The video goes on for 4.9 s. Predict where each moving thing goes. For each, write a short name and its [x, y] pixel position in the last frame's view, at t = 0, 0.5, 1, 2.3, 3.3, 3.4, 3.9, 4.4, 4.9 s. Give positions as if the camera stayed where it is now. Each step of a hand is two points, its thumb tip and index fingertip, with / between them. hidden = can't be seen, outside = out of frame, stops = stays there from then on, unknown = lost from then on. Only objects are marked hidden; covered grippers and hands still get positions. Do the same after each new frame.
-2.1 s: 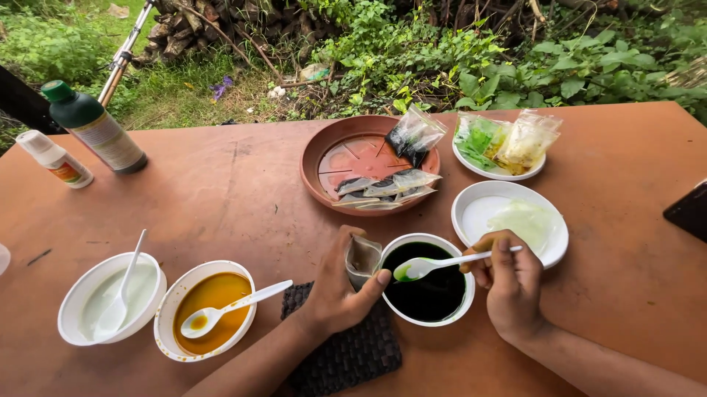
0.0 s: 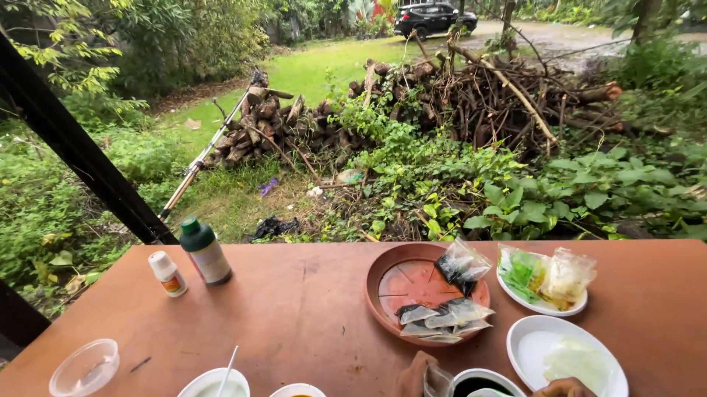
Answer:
white plastic spoon with green stain: hidden hidden hidden outside [497, 377] [498, 385] [523, 385] [512, 380] [517, 392]
small clear plastic pouch: [436, 382] [435, 378] [437, 377] [449, 391] [448, 394] outside [448, 389] stops
left hand: [443, 377]/[434, 369] [468, 389]/[432, 353] outside/[437, 367] outside/[448, 377] outside/[446, 381] outside/[447, 380] outside/[444, 379] stops

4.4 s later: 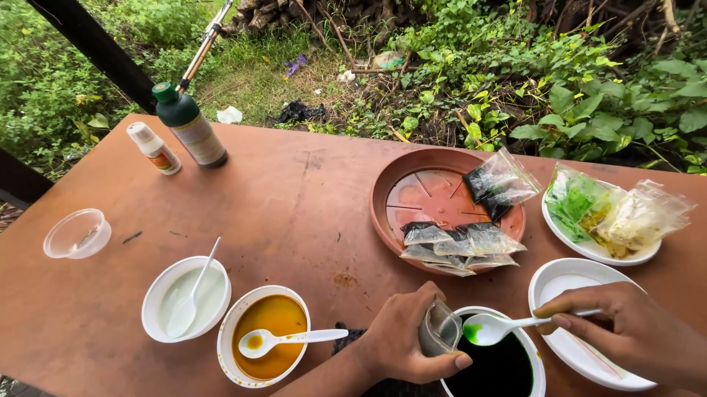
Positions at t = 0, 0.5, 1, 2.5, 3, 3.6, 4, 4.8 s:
white plastic spoon with green stain: [521, 323] [523, 337] [518, 331] [523, 333] [533, 332] [504, 348] [549, 322] [505, 337]
small clear plastic pouch: [440, 331] [442, 331] [442, 330] [445, 335] [450, 342] [451, 345] [444, 332] [442, 331]
left hand: [468, 359]/[440, 316] [470, 357]/[440, 317] [471, 358]/[441, 317] [474, 362]/[445, 324] [479, 371]/[450, 331] [481, 370]/[453, 328] [474, 353]/[443, 321] [472, 353]/[443, 319]
right hand: [555, 321]/[533, 319] [551, 345]/[552, 348] [531, 337]/[532, 333] [538, 335]/[538, 333] [556, 334]/[554, 331] [530, 360]/[525, 343] [569, 328]/[567, 323] [515, 342]/[515, 339]

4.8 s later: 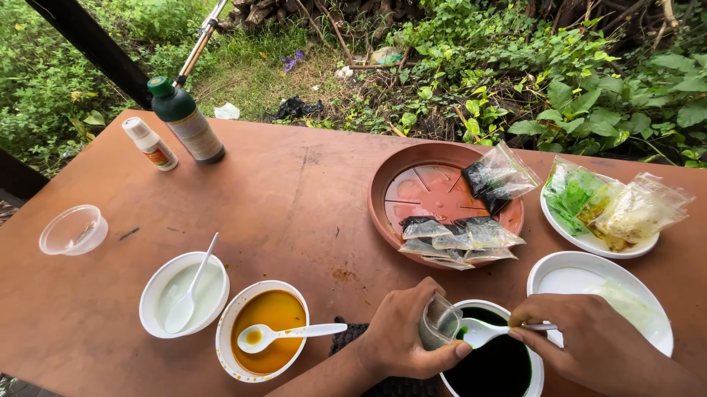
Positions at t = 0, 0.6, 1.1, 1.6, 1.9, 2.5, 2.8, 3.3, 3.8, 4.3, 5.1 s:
white plastic spoon with green stain: [503, 330] [518, 320] [526, 327] [526, 320] [524, 328] [501, 334] [503, 333] [533, 322] [526, 333] [528, 321] [500, 330]
small clear plastic pouch: [440, 323] [441, 327] [446, 332] [446, 329] [437, 320] [436, 321] [438, 322] [447, 333] [448, 336] [444, 330] [441, 326]
left hand: [469, 345]/[441, 312] [471, 349]/[441, 318] [478, 357]/[444, 321] [475, 353]/[445, 317] [466, 341]/[437, 310] [464, 341]/[437, 310] [466, 342]/[440, 313] [474, 357]/[443, 324] [480, 362]/[447, 326] [476, 353]/[442, 319] [471, 348]/[441, 315]
right hand: [512, 334]/[513, 331] [534, 327]/[535, 322] [539, 332]/[540, 323] [545, 329]/[544, 318] [545, 334]/[543, 329] [512, 339]/[514, 336] [516, 337]/[518, 335] [554, 327]/[550, 323] [538, 338]/[538, 330] [548, 329]/[547, 322] [511, 336]/[514, 333]

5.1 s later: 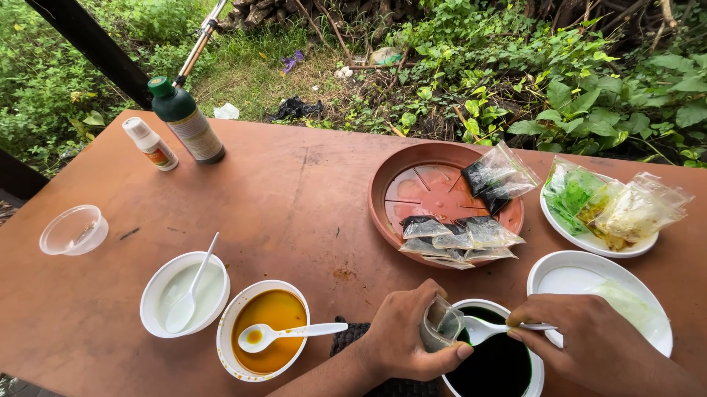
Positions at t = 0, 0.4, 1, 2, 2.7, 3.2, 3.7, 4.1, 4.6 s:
white plastic spoon with green stain: [500, 329] [520, 318] [512, 334] [501, 330] [503, 342] [533, 324] [527, 331] [526, 331] [513, 325]
left hand: [471, 346]/[441, 314] [471, 348]/[442, 315] [479, 358]/[446, 323] [471, 346]/[442, 314] [471, 346]/[441, 315] [473, 349]/[437, 319] [478, 358]/[447, 321] [476, 353]/[446, 317] [470, 346]/[443, 314]
right hand: [511, 334]/[514, 332] [536, 326]/[534, 320] [539, 340]/[538, 332] [512, 336]/[514, 332] [508, 345]/[513, 346] [555, 329]/[548, 325] [540, 337]/[543, 327] [539, 332]/[544, 327] [524, 335]/[523, 324]

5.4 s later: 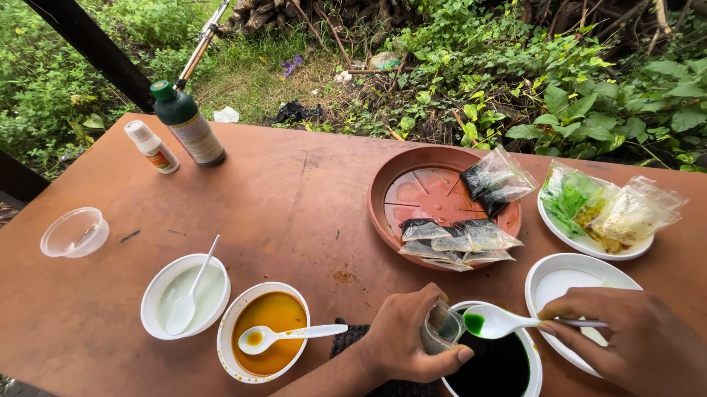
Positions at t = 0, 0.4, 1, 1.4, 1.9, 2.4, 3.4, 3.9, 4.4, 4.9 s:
white plastic spoon with green stain: [527, 322] [530, 328] [532, 328] [516, 322] [509, 328] [538, 322] [539, 324] [519, 322] [525, 322] [540, 324]
right hand: [545, 330]/[542, 325] [558, 341]/[550, 326] [555, 345]/[546, 325] [530, 331]/[531, 326] [523, 335]/[520, 327] [559, 327]/[554, 326] [561, 335]/[557, 323] [533, 330]/[538, 327] [539, 329]/[542, 325] [565, 331]/[557, 323]

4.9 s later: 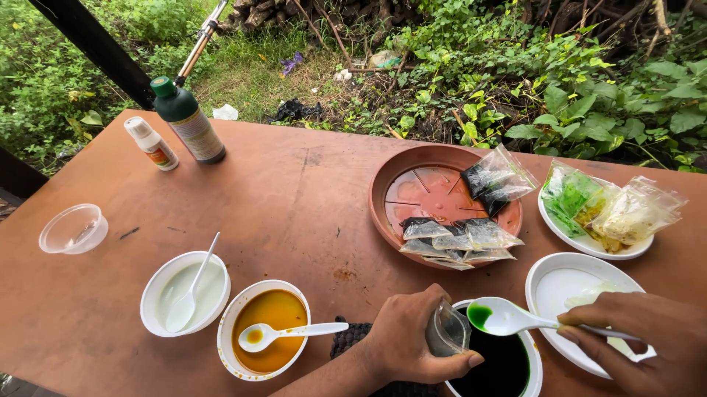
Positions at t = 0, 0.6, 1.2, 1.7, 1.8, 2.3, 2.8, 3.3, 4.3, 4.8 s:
white plastic spoon with green stain: [541, 323] [512, 334] [526, 325] [519, 333] [523, 331] [543, 328] [505, 341] [542, 325] [518, 331] [542, 326]
small clear plastic pouch: [446, 330] [446, 332] [445, 325] [445, 327] [445, 327] [449, 332] [450, 338] [424, 311] [441, 325] [445, 330]
left hand: [479, 356]/[444, 318] [478, 358]/[445, 321] [476, 348]/[440, 316] [475, 348]/[440, 318] [476, 349]/[439, 319] [481, 359]/[446, 322] [482, 364]/[448, 323] [444, 326]/[432, 307] [473, 351]/[440, 313] [478, 367]/[438, 311]
right hand: [566, 330]/[558, 322] [541, 352]/[541, 334] [544, 334]/[549, 332] [532, 339]/[531, 333] [535, 337]/[539, 333] [563, 331]/[561, 325] [521, 349]/[537, 344] [560, 330]/[560, 327] [528, 337]/[530, 334] [562, 331]/[563, 328]

